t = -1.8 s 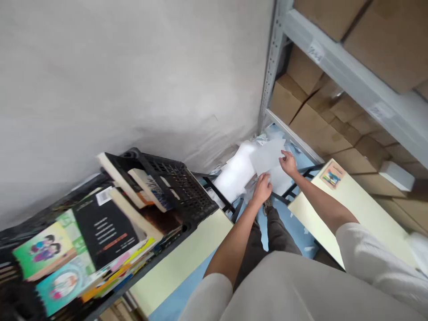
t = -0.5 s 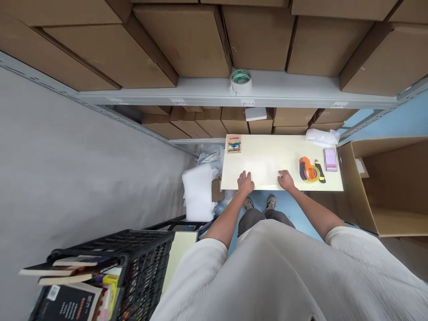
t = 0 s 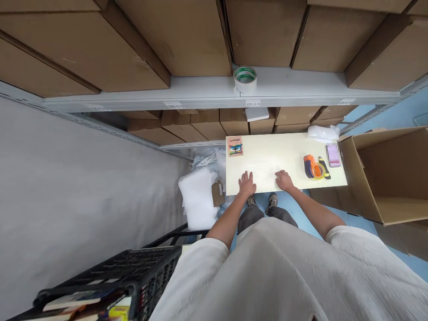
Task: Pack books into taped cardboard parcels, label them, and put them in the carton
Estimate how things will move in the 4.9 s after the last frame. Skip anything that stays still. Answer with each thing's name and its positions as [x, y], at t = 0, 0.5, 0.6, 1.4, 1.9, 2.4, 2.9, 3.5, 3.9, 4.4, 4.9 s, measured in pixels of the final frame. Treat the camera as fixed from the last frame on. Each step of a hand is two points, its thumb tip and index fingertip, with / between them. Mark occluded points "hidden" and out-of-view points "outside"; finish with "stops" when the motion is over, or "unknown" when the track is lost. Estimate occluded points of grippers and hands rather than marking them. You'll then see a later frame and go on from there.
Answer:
white foam wrap sheet: [262, 169] [262, 169] [260, 167] [260, 174] [260, 173] [259, 173] [259, 173] [267, 172] [269, 172] [272, 173] [267, 167]
small pink book: [235, 146] [235, 146] [235, 146] [234, 147] [229, 149] [243, 145] [264, 169] [267, 170] [267, 169] [265, 170] [263, 170]
left hand: [254, 185]/[252, 172] [248, 181]/[249, 170] [246, 179]/[247, 169] [243, 173]/[242, 160] unknown
right hand: [277, 179]/[275, 174] [271, 174]/[270, 171] [266, 170]/[265, 168] [240, 153]/[242, 151] [240, 154]/[240, 151] [253, 151]/[252, 150] [270, 177]/[271, 176] [283, 176]/[284, 174] [282, 176]/[285, 174] [284, 176]/[283, 173] [269, 176]/[266, 173]

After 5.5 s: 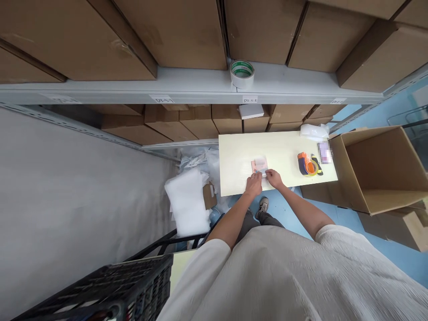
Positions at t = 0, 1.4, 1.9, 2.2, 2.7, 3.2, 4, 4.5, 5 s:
white foam wrap sheet: [259, 166] [246, 169] [252, 166] [261, 163] [264, 161] [267, 163] [270, 161] [265, 166] [257, 166]
small pink book: [259, 166] [244, 169] [252, 166] [264, 162] [267, 160] [268, 163] stops
black and yellow utility knife: [317, 165] [317, 165] [317, 165] [317, 165] [317, 165] [314, 166] [322, 156] [278, 163] [256, 167]
left hand: [258, 184]/[262, 173] [240, 177]/[238, 170] [250, 179]/[249, 170] [263, 176]/[262, 169] [274, 169]/[276, 164] [284, 172]/[286, 168] [280, 169]/[281, 166] [254, 172]/[256, 170] [237, 178]/[239, 174]
right hand: [268, 175]/[264, 173] [247, 175]/[246, 176] [258, 174]/[257, 173] [269, 170]/[267, 169] [301, 164]/[297, 162] [316, 174]/[314, 170] [322, 162]/[322, 158] [282, 167]/[277, 166] [255, 167]/[257, 169]

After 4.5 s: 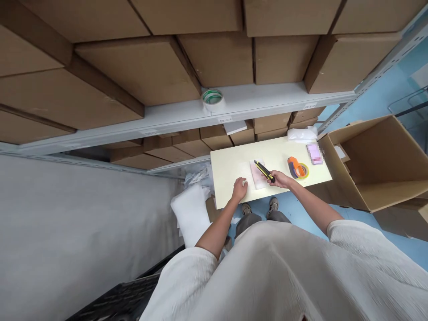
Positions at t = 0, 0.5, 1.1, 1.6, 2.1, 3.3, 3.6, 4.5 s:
white foam wrap sheet: [254, 176] [244, 177] [243, 176] [248, 175] [250, 173] [257, 173] stops
black and yellow utility knife: [264, 171] [245, 177] [242, 170] [248, 188] [250, 182] [284, 105] [281, 93] [288, 92]
left hand: [245, 182]/[248, 180] [231, 189]/[233, 185] [231, 193]/[232, 188] [230, 194]/[232, 188] [230, 194]/[233, 188] [249, 180]/[250, 174] [254, 179]/[255, 173] [257, 183]/[257, 176]
right hand: [269, 175]/[264, 175] [244, 178]/[247, 179] [244, 170]/[246, 174] [252, 189]/[254, 192] [252, 183]/[257, 190] [291, 112]/[290, 107] [289, 99]/[285, 94] [266, 173]/[263, 170]

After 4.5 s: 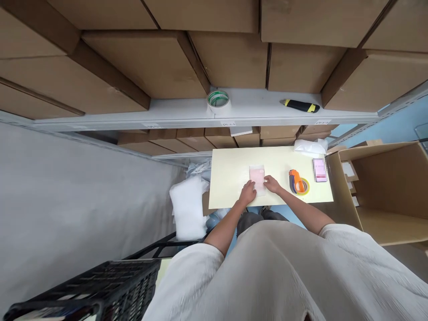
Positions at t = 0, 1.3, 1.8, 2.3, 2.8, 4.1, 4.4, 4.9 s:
white foam wrap sheet: [257, 180] [239, 183] [228, 175] [220, 164] [218, 167] [223, 165] stops
small pink book: [257, 179] [240, 181] [228, 172] [220, 161] [219, 166] [223, 165] stops
left hand: [254, 191]/[255, 183] [236, 189]/[236, 182] [226, 184]/[227, 177] [221, 181]/[222, 172] [222, 184]/[223, 174] [253, 193]/[255, 184] [255, 201]/[255, 192] [227, 229]/[223, 219]
right hand: [265, 183]/[263, 178] [248, 185]/[249, 181] [239, 177]/[239, 176] [229, 167]/[230, 166] [234, 172]/[233, 170] [274, 189]/[273, 187] [274, 192]/[272, 190] [240, 209]/[238, 208]

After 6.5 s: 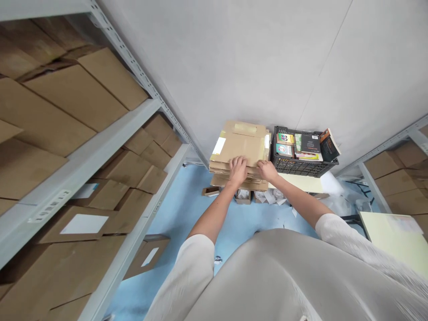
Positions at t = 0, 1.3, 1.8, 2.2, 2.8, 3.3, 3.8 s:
small cardboard box with white label: [239, 145] [308, 151] [411, 211] outside [418, 261] [412, 259] [400, 255]
left hand: [245, 168]/[249, 160] [308, 170]/[319, 163] [400, 224]/[420, 228] [417, 255]/outside [396, 246]/[408, 260] [393, 243]/[403, 252] [386, 247]/[389, 248]
right hand: [258, 168]/[256, 166] [327, 176]/[323, 163] [423, 245]/[420, 230] outside [398, 263]/[405, 263] [423, 277]/[424, 276] outside

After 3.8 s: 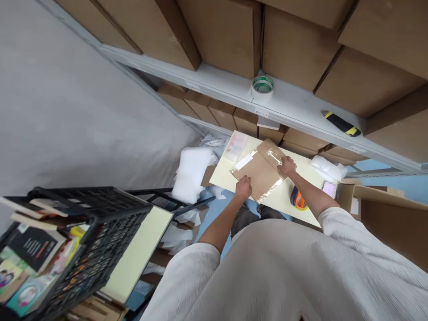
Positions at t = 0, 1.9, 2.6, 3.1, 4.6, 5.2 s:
left hand: [248, 186]/[251, 179] [242, 150]/[240, 146] [240, 143]/[244, 144] [248, 165]/[253, 158] [257, 165]/[257, 158] [257, 167]/[261, 159]
right hand: [279, 165]/[281, 160] [285, 170]/[293, 168] [304, 171]/[305, 165] [294, 168]/[295, 162] [283, 181]/[288, 174] [280, 177]/[285, 168]

